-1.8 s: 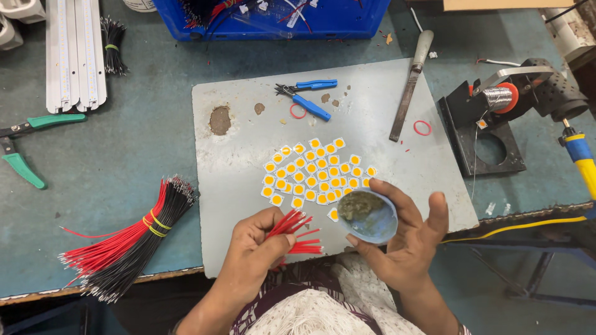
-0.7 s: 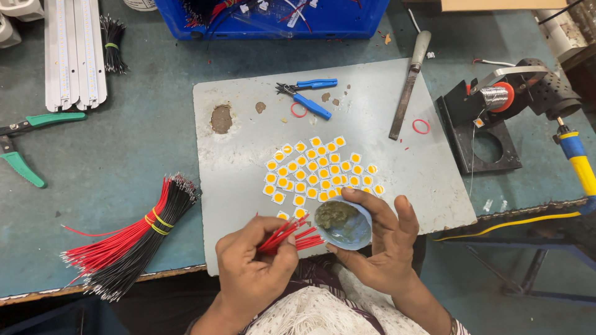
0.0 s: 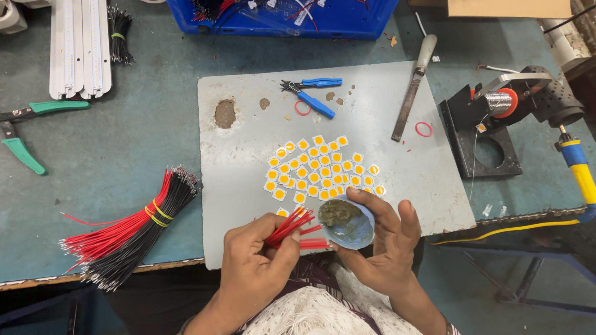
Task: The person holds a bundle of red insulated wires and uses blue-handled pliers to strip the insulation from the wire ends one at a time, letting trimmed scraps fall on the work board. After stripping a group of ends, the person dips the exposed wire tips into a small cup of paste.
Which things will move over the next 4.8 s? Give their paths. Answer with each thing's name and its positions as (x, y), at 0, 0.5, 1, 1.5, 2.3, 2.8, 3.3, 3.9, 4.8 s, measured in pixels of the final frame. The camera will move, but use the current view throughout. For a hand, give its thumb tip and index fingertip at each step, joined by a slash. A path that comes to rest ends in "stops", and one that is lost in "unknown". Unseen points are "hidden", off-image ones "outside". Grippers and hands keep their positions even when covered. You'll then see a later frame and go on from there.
small bunch of red wires: (287, 232) (290, 232) (293, 232) (290, 234) (276, 222) (265, 234) (275, 228) (278, 229) (273, 226)
small blue cup of paste: (346, 222) (343, 228) (337, 230) (344, 223) (342, 216) (315, 225) (320, 234) (324, 228) (334, 220)
left hand: (294, 235)/(290, 238) (298, 236)/(290, 240) (298, 237)/(294, 236) (295, 237)/(290, 238) (285, 228)/(283, 233) (272, 236)/(266, 249) (282, 232)/(274, 246) (285, 233)/(279, 243) (286, 230)/(281, 237)
right hand: (333, 244)/(402, 201) (331, 244)/(395, 216) (328, 241)/(383, 220) (334, 235)/(396, 212) (328, 234)/(395, 194) (307, 253)/(344, 188) (310, 258)/(360, 210) (313, 252)/(366, 205) (323, 244)/(378, 198)

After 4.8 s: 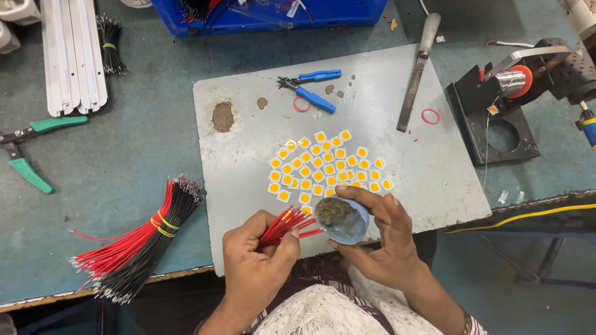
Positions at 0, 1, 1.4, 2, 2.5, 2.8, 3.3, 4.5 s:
small bunch of red wires: (280, 228) (269, 233) (269, 234) (271, 232) (272, 226) (273, 225) (264, 223) (282, 237)
small blue cup of paste: (342, 220) (327, 235) (327, 232) (336, 226) (313, 241) (307, 247) (305, 249) (341, 235)
left hand: (294, 231)/(289, 239) (281, 236)/(271, 249) (281, 235)/(271, 249) (285, 236)/(281, 238) (288, 231)/(287, 227) (290, 229)/(290, 221) (284, 225)/(285, 218) (293, 243)/(287, 256)
right hand: (332, 243)/(386, 196) (317, 259)/(367, 212) (318, 256)/(368, 211) (325, 249)/(380, 201) (314, 274)/(313, 205) (308, 283)/(308, 203) (307, 282)/(317, 191) (327, 254)/(385, 223)

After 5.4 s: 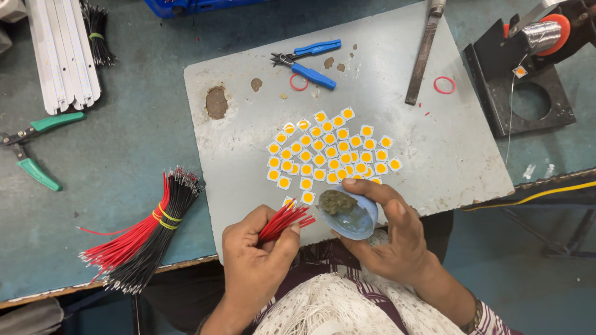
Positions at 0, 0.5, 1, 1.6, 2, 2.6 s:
small bunch of red wires: (280, 223) (279, 222) (284, 222) (290, 223) (285, 224) (156, 207)
small blue cup of paste: (347, 213) (342, 216) (336, 218) (332, 222) (338, 212) (394, 161)
left hand: (294, 226)/(291, 237) (290, 228)/(287, 237) (295, 227)/(291, 237) (299, 228)/(292, 240) (294, 230)/(291, 239) (182, 198)/(174, 201)
right hand: (335, 232)/(393, 201) (331, 237)/(386, 200) (325, 236)/(376, 210) (322, 239)/(374, 216) (327, 233)/(381, 198) (378, 184)/(454, 116)

